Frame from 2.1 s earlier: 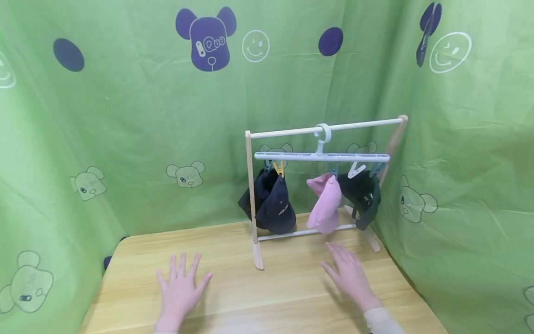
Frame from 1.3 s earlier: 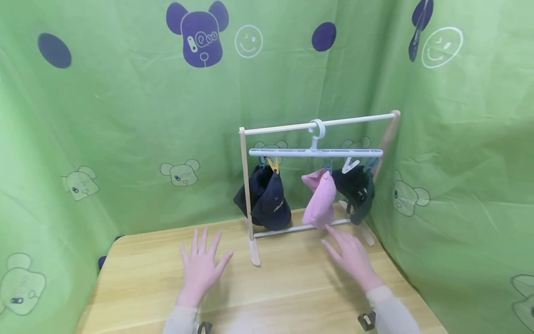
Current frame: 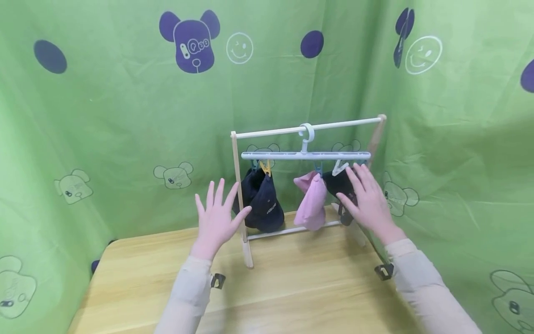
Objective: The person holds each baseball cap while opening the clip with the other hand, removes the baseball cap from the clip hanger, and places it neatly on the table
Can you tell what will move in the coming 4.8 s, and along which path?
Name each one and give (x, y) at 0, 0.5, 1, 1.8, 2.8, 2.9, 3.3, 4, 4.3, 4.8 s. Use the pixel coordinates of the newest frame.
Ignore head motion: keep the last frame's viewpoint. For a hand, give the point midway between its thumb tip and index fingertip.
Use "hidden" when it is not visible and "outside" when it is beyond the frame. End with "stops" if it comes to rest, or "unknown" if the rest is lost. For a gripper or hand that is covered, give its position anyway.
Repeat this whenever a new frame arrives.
left hand: (258, 194) (266, 175) (272, 158) (276, 140) (279, 136) (280, 136) (283, 136) (282, 137) (280, 138) (273, 138)
right hand: (354, 182) (361, 158) (364, 139) (362, 121) (362, 118) (362, 118) (361, 119) (361, 120) (359, 120) (354, 122)

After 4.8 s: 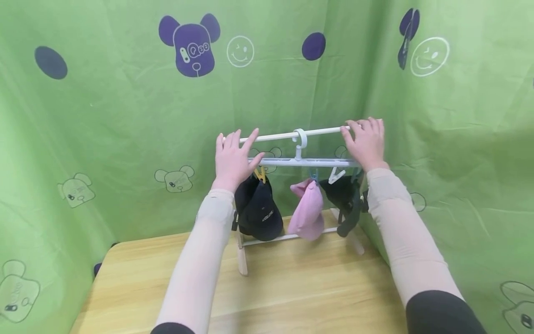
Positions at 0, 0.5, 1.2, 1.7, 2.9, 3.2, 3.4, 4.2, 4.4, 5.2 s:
wooden drying rack: (301, 134) (292, 135) (272, 137) (257, 138) (232, 142) (226, 142) (222, 143) (213, 144) stops
light blue clip hanger: (299, 161) (290, 162) (273, 164) (259, 167) (234, 170) (229, 171) (225, 171) (217, 173) stops
black Colorado baseball cap: (244, 196) (236, 196) (220, 199) (208, 200) (187, 201) (183, 201) (178, 201) (170, 204) stops
left hand: (275, 141) (264, 142) (244, 144) (229, 147) (201, 150) unknown
right hand: (357, 125) (348, 125) (330, 126) (314, 127) (290, 131) (286, 131) (282, 132) (274, 134) stops

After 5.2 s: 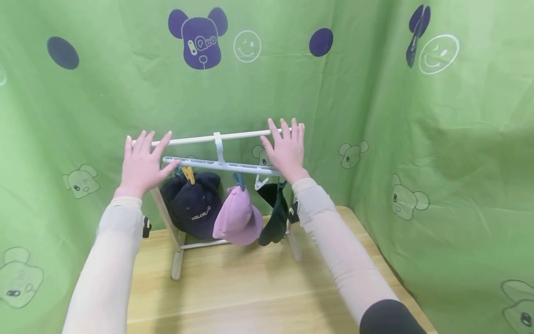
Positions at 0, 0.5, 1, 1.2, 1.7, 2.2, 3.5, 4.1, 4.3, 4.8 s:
black Colorado baseball cap: (170, 194) (170, 194) (170, 194) (170, 194) (170, 194) (170, 194) (180, 186) (182, 193) (182, 194) (179, 206)
left hand: (189, 147) (184, 154) (181, 172) (182, 176) (186, 183) (186, 184) (191, 177) (194, 185) (194, 187) (195, 195)
right hand: (279, 128) (274, 135) (263, 148) (258, 154) (237, 170) (226, 179) (216, 190) (211, 192) (209, 193) (202, 196)

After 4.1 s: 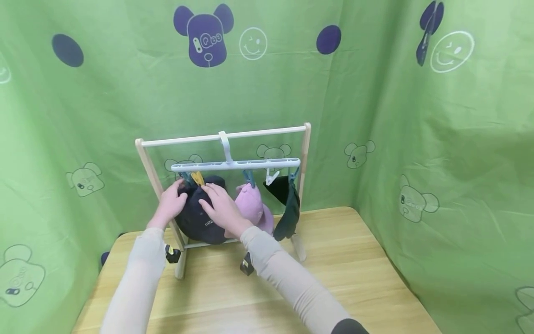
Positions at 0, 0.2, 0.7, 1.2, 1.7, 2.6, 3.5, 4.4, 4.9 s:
black Colorado baseball cap: (187, 193) (186, 195) (184, 207) (186, 218) (190, 235) (186, 245) (185, 248) (187, 251) (189, 251)
left hand: (198, 184) (198, 187) (199, 194) (204, 203) (209, 211) (202, 218) (199, 223) stops
right hand: (216, 192) (214, 193) (206, 195) (207, 193) (209, 194) (204, 195) (200, 200) (205, 201) (207, 201)

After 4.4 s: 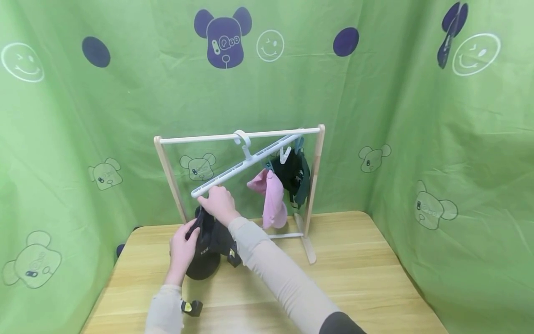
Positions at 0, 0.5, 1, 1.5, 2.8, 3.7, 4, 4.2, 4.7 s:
black Colorado baseball cap: (203, 246) (204, 246) (204, 249) (203, 250) (196, 253) (189, 259) (185, 263) (183, 265) (176, 270)
left hand: (212, 222) (213, 224) (214, 227) (213, 228) (197, 235) (184, 242) (179, 246) (174, 248) (165, 251)

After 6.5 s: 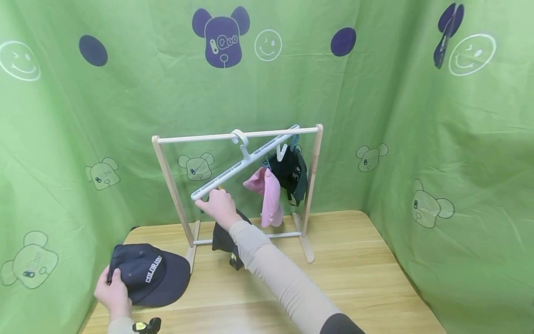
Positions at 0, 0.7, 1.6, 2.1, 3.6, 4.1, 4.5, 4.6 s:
left hand: (130, 263) (124, 269) (124, 275) (123, 277) (131, 245) (142, 235) (152, 229) (153, 227)

